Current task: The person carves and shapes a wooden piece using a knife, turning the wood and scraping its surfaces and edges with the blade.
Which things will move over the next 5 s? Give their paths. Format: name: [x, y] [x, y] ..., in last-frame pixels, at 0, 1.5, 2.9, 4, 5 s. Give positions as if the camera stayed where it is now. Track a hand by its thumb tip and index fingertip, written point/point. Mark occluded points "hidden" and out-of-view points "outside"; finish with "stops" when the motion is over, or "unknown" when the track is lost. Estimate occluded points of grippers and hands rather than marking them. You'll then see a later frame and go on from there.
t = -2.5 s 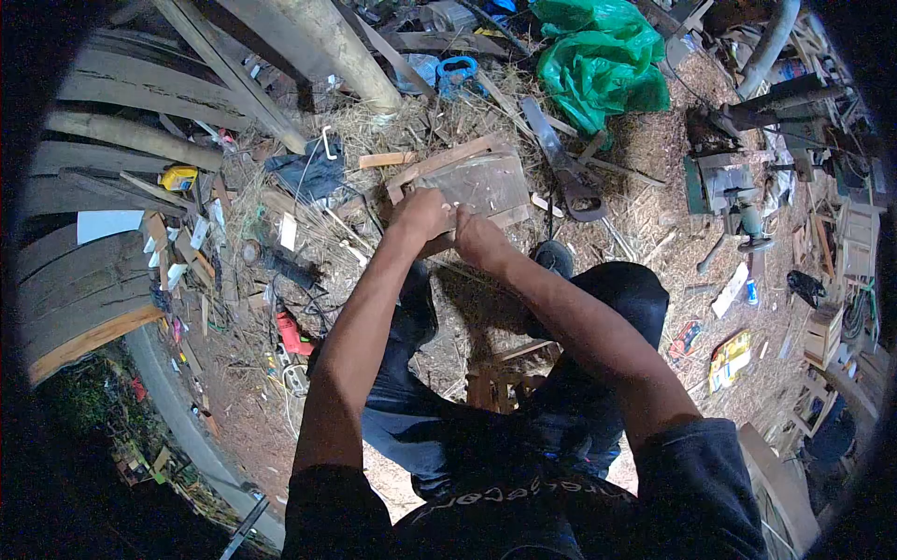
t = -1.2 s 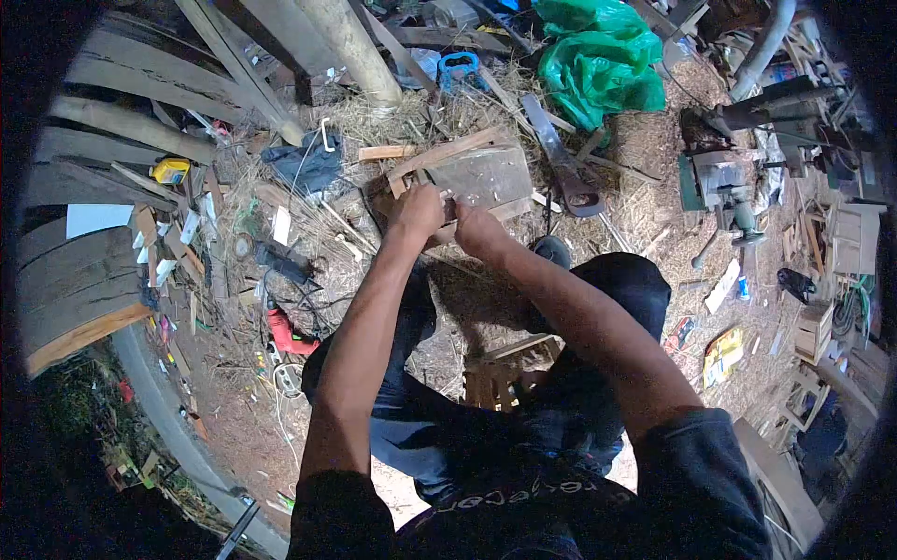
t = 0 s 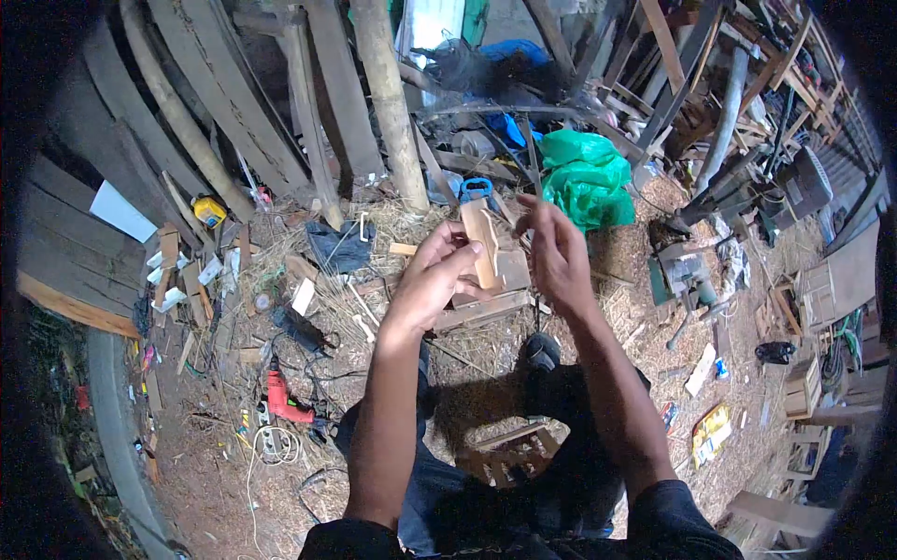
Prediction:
small light wooden piece: [481, 245] [456, 220] [473, 226] [475, 232] [470, 233]
steel carving knife: [535, 171] [493, 250] [502, 253] [505, 255] [504, 236]
left hand: [474, 242]/[478, 233] [476, 244]/[469, 234] [494, 250]/[473, 196] [499, 255]/[471, 203] [498, 233]/[479, 211]
right hand: [538, 210]/[520, 206] [536, 278]/[517, 248] [540, 277]/[524, 248] [543, 278]/[525, 250] [541, 266]/[528, 238]

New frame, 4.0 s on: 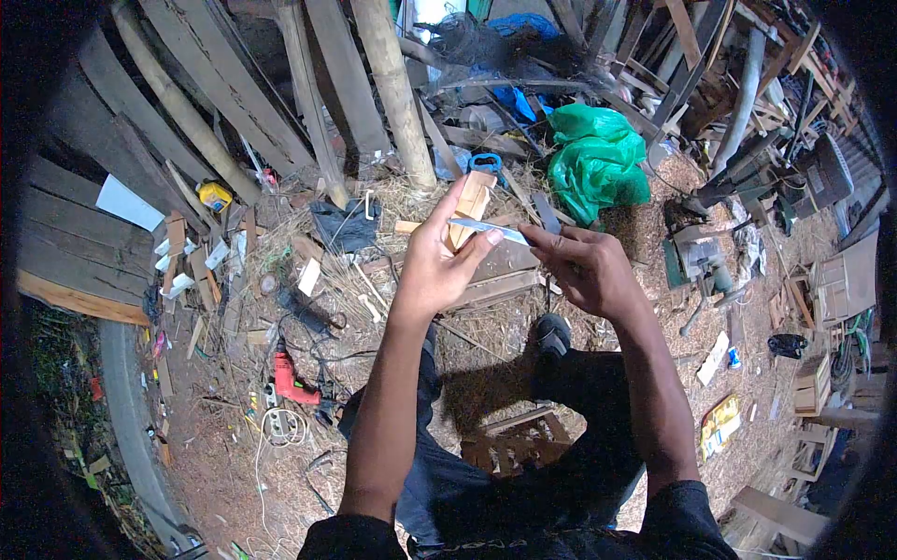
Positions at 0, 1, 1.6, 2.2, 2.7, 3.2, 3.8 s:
steel carving knife: [505, 234] [504, 213] [497, 226] [492, 245] [498, 239] [498, 226] [496, 238]
left hand: [497, 234]/[467, 177] [496, 210]/[477, 185] [455, 206]/[491, 213] [468, 236]/[483, 204] [488, 235]/[494, 227] [489, 220]/[496, 222] [489, 235]/[484, 210]

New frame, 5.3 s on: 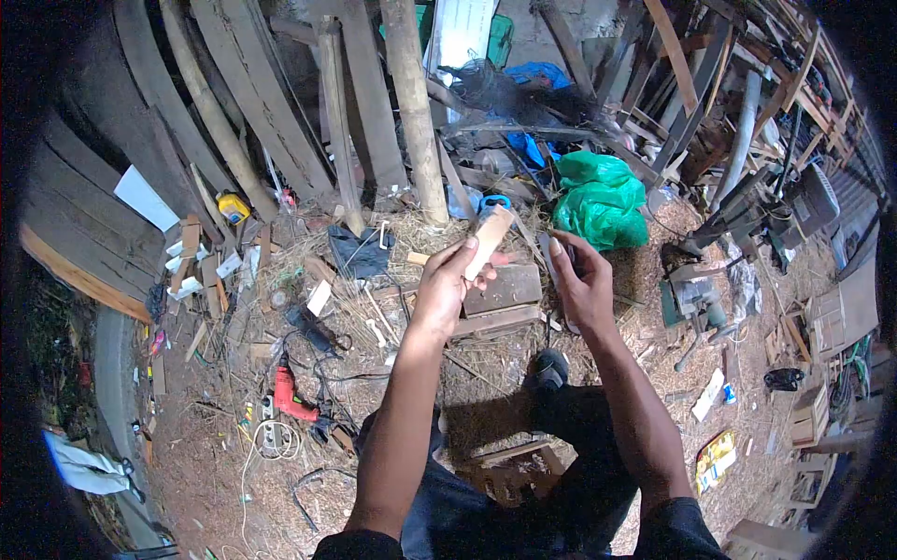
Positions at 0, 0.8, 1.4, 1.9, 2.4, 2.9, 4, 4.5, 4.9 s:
small light wooden piece: [485, 244] [492, 227] [478, 239] [456, 242] [446, 240] [456, 238] [459, 230] [471, 245] [472, 246]
steel carving knife: [542, 235] [551, 245] [533, 259] [471, 268] [470, 264] [474, 259] [500, 261] [509, 276] [510, 271]
left hand: [472, 238]/[493, 242] [476, 218]/[487, 231] [469, 232]/[474, 222] [442, 239]/[450, 212] [435, 240]/[445, 213] [440, 245]/[456, 249] [489, 262]/[474, 230] [500, 274]/[489, 266] [501, 270]/[489, 263]
right hand: [554, 248]/[552, 236] [526, 249]/[530, 253] [513, 263]/[509, 269] [509, 301]/[493, 271] [512, 298]/[492, 268] [512, 293]/[497, 256] [534, 300]/[519, 262] [551, 302]/[533, 275] [552, 298]/[536, 270]

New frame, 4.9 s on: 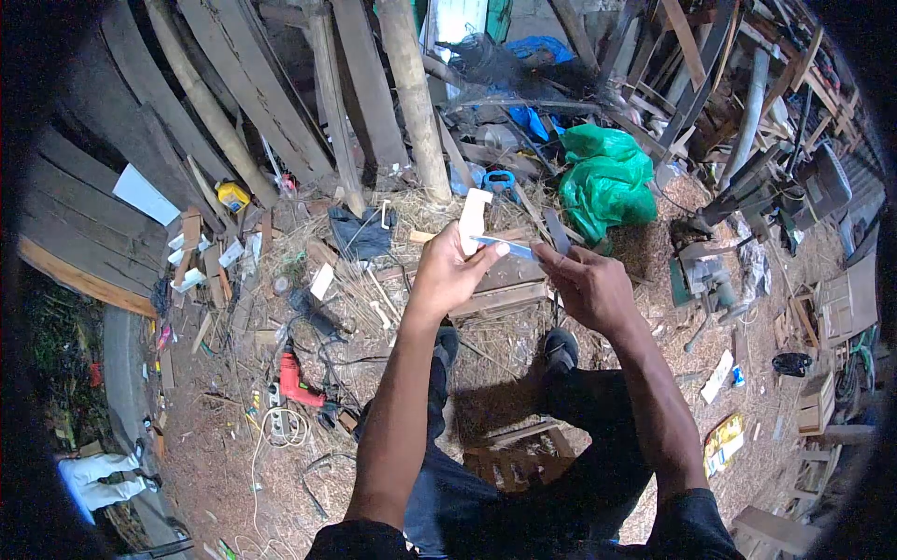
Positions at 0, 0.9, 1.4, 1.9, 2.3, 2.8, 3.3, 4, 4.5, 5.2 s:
small light wooden piece: [472, 223] [469, 217] [489, 220] [498, 231] [493, 223] [488, 209] [482, 221] [495, 230] [499, 238] [503, 238]
steel carving knife: [513, 248] [507, 232] [500, 241] [499, 238] [497, 225] [504, 221] [501, 232] [511, 251] [522, 257] [518, 231]
left hand: [504, 247]/[491, 240] [496, 234]/[493, 239] [513, 251]/[506, 233] [514, 255]/[514, 253] [514, 232]/[508, 239] [482, 204]/[494, 232] [488, 228]/[487, 248] [505, 247]/[502, 257] [509, 253]/[506, 273] [475, 214]/[503, 260]
right hand: [558, 277]/[541, 247] [548, 261]/[528, 231] [541, 269]/[526, 237] [541, 264]/[524, 233] [541, 251]/[521, 219] [542, 247]/[526, 216] [544, 262]/[526, 230] [547, 273]/[533, 244] [562, 280]/[547, 250] [555, 260]/[543, 229]

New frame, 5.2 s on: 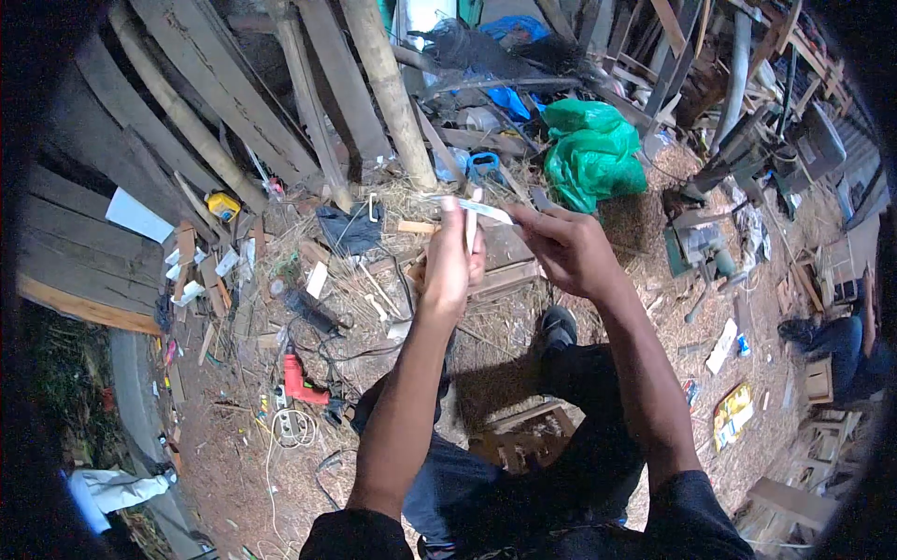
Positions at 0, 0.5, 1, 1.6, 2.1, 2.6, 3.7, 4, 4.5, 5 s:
small light wooden piece: [472, 220] [456, 208] [433, 201] [448, 210] [453, 201] [454, 203] [469, 201] [449, 214] [441, 211] [445, 190]
steel carving knife: [488, 211] [504, 186] [498, 182] [474, 206] [479, 216] [478, 209] [486, 204] [505, 183] [467, 212] [475, 205]
left hand: [441, 199]/[476, 242] [443, 204]/[464, 216] [420, 195]/[449, 188] [433, 198]/[464, 192] [464, 212]/[473, 218] [465, 204]/[470, 203] [452, 197]/[482, 201] [430, 198]/[470, 189] [426, 199]/[455, 188] [457, 199]/[464, 190]
right hand: [528, 237]/[513, 206] [524, 208]/[511, 194] [516, 219]/[507, 197] [512, 236]/[499, 210] [517, 241]/[502, 213] [520, 237]/[502, 207] [519, 230]/[509, 204] [529, 207]/[524, 188] [514, 247]/[488, 208] [519, 234]/[496, 203]

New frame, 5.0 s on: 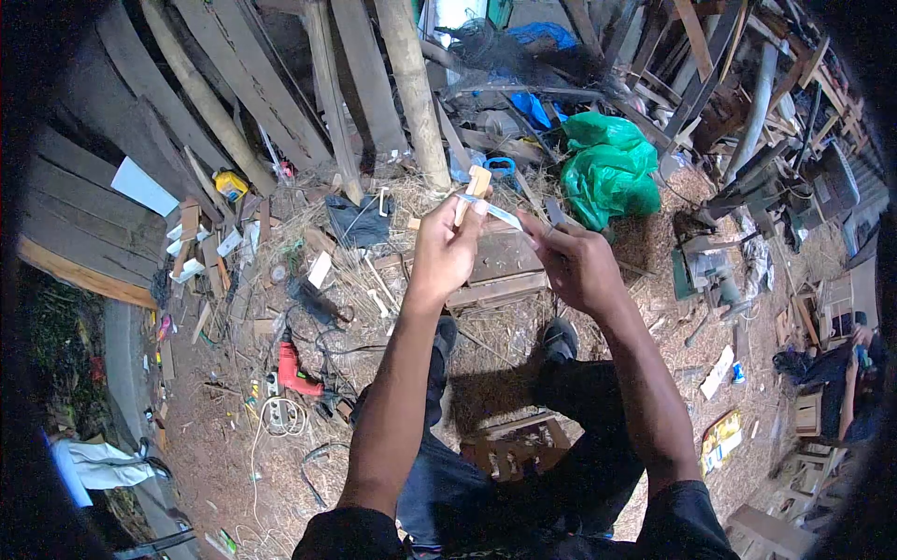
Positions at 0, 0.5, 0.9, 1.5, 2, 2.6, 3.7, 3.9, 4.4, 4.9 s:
steel carving knife: [500, 214] [501, 206] [497, 202] [499, 222] [506, 232] [498, 213] [499, 216] [505, 217] [500, 218] [499, 205]
left hand: [483, 206]/[489, 198] [483, 201]/[486, 199] [477, 199]/[474, 210] [468, 205]/[480, 191] [477, 218]/[489, 200] [474, 201]/[468, 212] [483, 216]/[475, 220] [488, 214]/[478, 196] [486, 212]/[479, 189] [487, 199]/[481, 200]

